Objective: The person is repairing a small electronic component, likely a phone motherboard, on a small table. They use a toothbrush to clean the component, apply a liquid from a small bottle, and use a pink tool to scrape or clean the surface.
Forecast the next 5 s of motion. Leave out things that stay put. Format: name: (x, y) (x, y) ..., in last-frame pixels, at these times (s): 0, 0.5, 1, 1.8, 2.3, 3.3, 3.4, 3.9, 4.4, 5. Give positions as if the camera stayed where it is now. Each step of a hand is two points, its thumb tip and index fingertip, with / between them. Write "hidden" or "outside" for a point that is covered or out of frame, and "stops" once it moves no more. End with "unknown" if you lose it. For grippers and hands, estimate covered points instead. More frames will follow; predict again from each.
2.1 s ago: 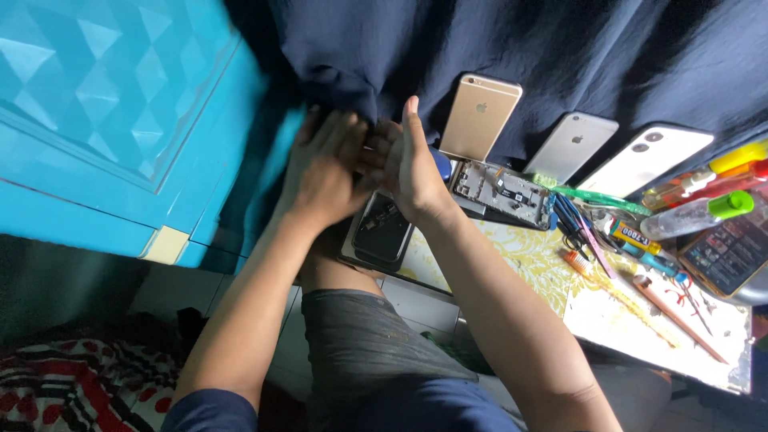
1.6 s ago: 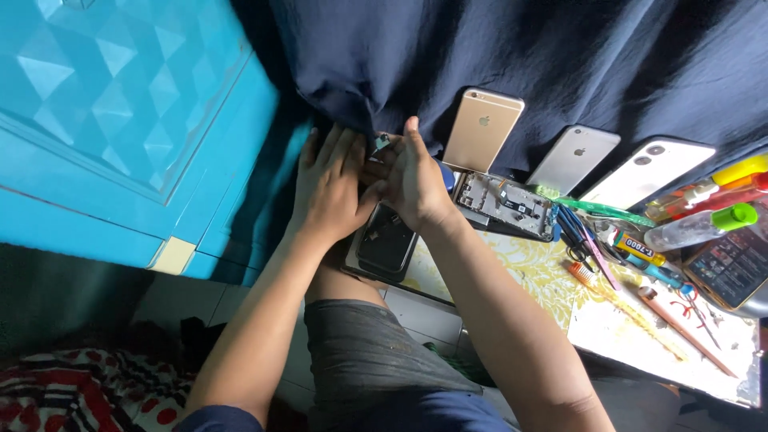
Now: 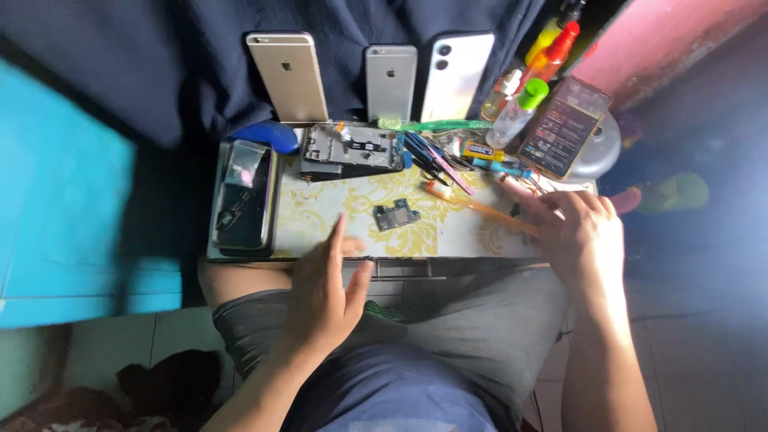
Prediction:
small clear plastic bag: (244, 164) (244, 164) (246, 154) (387, 221) (380, 245) (370, 275) (368, 270) (368, 244) (371, 215) (371, 217)
left hand: (369, 265)/(342, 217) (307, 235)/(303, 235) (255, 162)/(238, 148) (369, 229)/(365, 220) (391, 243)/(382, 248) (405, 287)/(363, 279) (406, 291)/(359, 276) (410, 278)/(363, 189) (363, 231)/(371, 221) (355, 228)/(366, 223)
right hand: (545, 219)/(546, 204) (462, 242)/(473, 229) (464, 222)/(482, 208) (396, 249)/(391, 217) (387, 262)/(377, 264) (377, 282)/(373, 267) (376, 278)/(372, 260) (377, 246)/(378, 244) (364, 239)/(385, 233) (373, 241)/(378, 227)

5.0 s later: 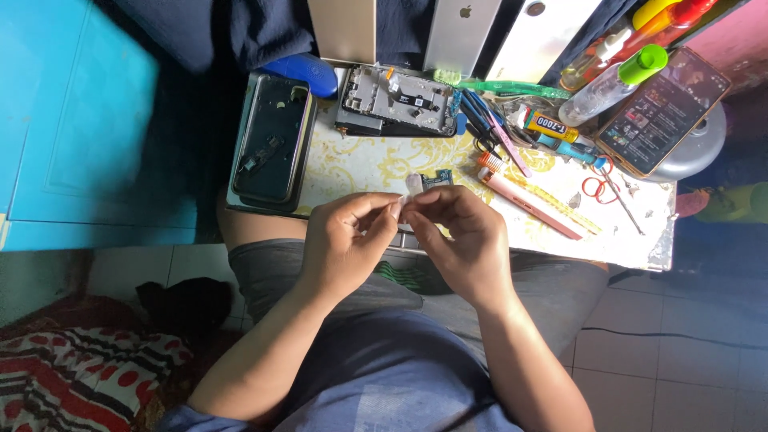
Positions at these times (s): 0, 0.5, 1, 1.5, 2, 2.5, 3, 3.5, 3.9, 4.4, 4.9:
small clear plastic bag: (410, 192) (406, 191) (415, 192) (413, 196) (416, 199) (397, 216) (390, 219) (391, 220) (385, 197) (389, 177) (404, 154)
left hand: (392, 203)/(404, 198) (393, 212)/(407, 195) (406, 225)/(415, 206) (403, 228)/(413, 211) (397, 228)/(411, 215) (382, 222)/(384, 227) (384, 216)/(377, 227) (354, 208)/(355, 215) (379, 194)/(373, 190) (394, 202)/(357, 139) (396, 198)/(373, 150)
right hand: (409, 219)/(418, 204) (407, 221)/(424, 183) (413, 224)/(429, 187) (410, 225)/(425, 190) (406, 227)/(419, 217) (398, 226)/(418, 230) (376, 249)/(402, 176) (371, 233)/(384, 192) (386, 202)/(378, 166) (410, 185)/(412, 164) (431, 154)/(408, 134)

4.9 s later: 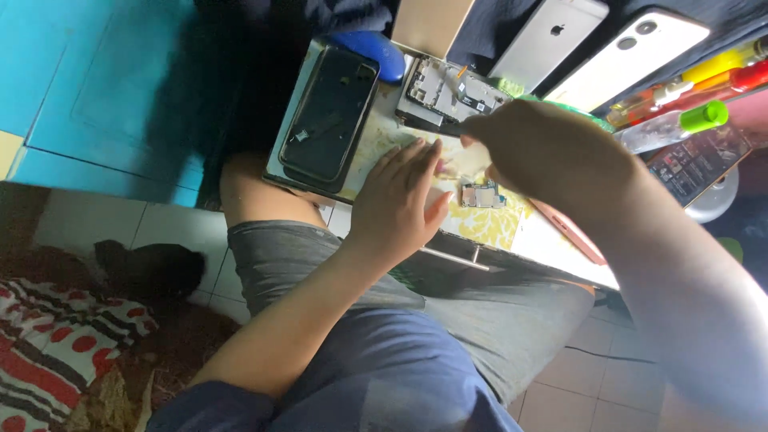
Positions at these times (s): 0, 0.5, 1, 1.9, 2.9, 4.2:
small clear plastic bag: (463, 154) (479, 158) (505, 146) (419, 257) (400, 232) (374, 242)
left hand: (448, 195)/(440, 143) (446, 192)/(443, 144) (441, 193)/(442, 139) (430, 289)/(426, 222) (414, 251)/(408, 202) (398, 264)/(384, 217)
right hand: (494, 159)/(470, 134) (506, 179)/(490, 142) (512, 151)/(514, 142) (417, 260)/(418, 252) (432, 246)/(432, 233) (445, 179)/(448, 184)

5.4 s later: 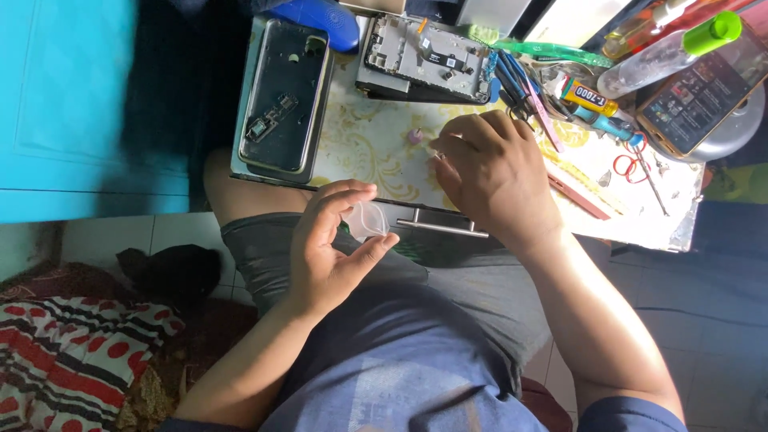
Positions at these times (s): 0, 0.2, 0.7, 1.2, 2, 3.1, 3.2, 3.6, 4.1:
small clear plastic bag: (366, 221) (371, 217) (393, 223) (395, 233) (382, 257) (421, 226) (423, 227) (425, 244) (385, 242)
cream polishing bit: (434, 154) (433, 156) (432, 204) (422, 227) (386, 257) hidden hidden hidden (387, 246)
thin metal bit: (446, 139) (446, 139) (446, 139) (446, 139) hidden (456, 212) (455, 218) hidden hidden
left hand: (394, 235)/(371, 197) (399, 230)/(376, 188) (419, 237)/(402, 190) (417, 241)/(408, 199) (414, 275)/(394, 224) (442, 236)/(431, 193) (439, 237)/(434, 197) (445, 255)/(438, 217) (416, 255)/(399, 213)
right hand: (435, 159)/(440, 145) (433, 158)/(428, 152) (429, 213)/(437, 199) (419, 234)/(425, 220) (458, 135)/(464, 144) (477, 225)/(478, 215) (474, 230)/(470, 224) (473, 196)/(472, 185) (435, 156)/(434, 155)

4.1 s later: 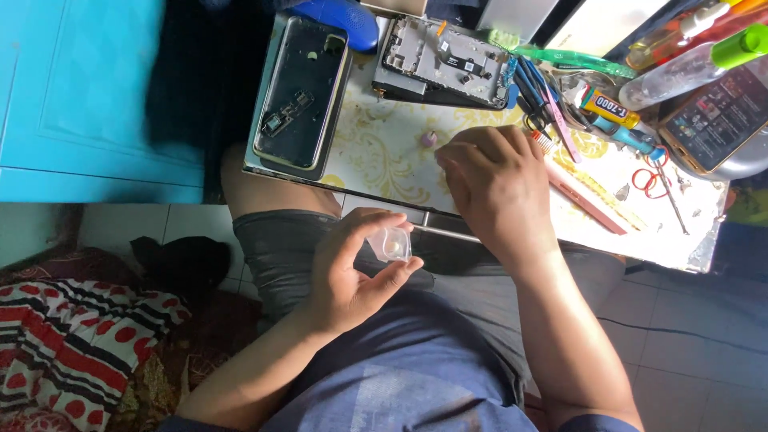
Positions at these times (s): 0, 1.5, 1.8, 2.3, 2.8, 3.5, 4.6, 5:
small clear plastic bag: (390, 242) (389, 229) (401, 227) (420, 227) (382, 174) (319, 48) stops
pink rotary pen tool: (581, 196) (581, 196) (581, 196) (581, 196) (581, 196) (588, 187) (482, 221) (506, 233)
pink grinding bit: (428, 139) (436, 195) hidden hidden hidden (310, 58) stops
cream polishing bit: (391, 246) hidden hidden hidden hidden (323, 64) stops
left hand: (421, 257)/(406, 214) (423, 240)/(401, 203) (431, 238)/(416, 202) (451, 241)/(435, 204) (379, 161)/(381, 161) (278, 4)/outside (426, 130)/(468, 161) (476, 249)/(493, 175)
right hand: (446, 159)/(444, 158) (422, 202)/(418, 204) (440, 222)/(415, 201) (446, 236)/(438, 237) (479, 197)/(484, 173) (587, 200)/(616, 185) (482, 226)/(450, 244) (499, 221)/(488, 255)

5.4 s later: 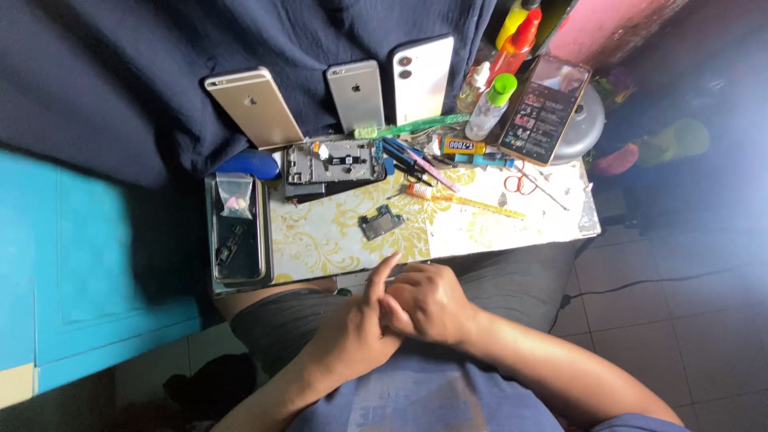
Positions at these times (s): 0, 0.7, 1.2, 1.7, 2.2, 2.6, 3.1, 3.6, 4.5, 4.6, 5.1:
pink rotary pen tool: (343, 304) (290, 345) (284, 340) (279, 335) (269, 325) (317, 298) (307, 289) (280, 335) (342, 292) stops
thin metal bit: (395, 196) (395, 196) (395, 196) (395, 196) (395, 196) (395, 196) (395, 196) (393, 217) (389, 261) (390, 261) (387, 268)
left hand: (400, 317)/(393, 254) (365, 294)/(379, 243) (365, 285)/(384, 221) (368, 307)/(360, 224) (339, 312)/(339, 271) (327, 275)/(334, 279) (316, 262)/(318, 276) (294, 304)/(292, 290) (357, 295)/(374, 269) stops
right hand: (383, 299)/(398, 310) (376, 279)/(409, 300) (378, 262)/(399, 291) (361, 275)/(393, 289) (345, 339)/(334, 329) (348, 340)/(370, 344) (348, 330)/(373, 324) (379, 190)/(396, 197) (394, 255)/(391, 242) (395, 256)/(394, 245) (380, 270)/(383, 260)

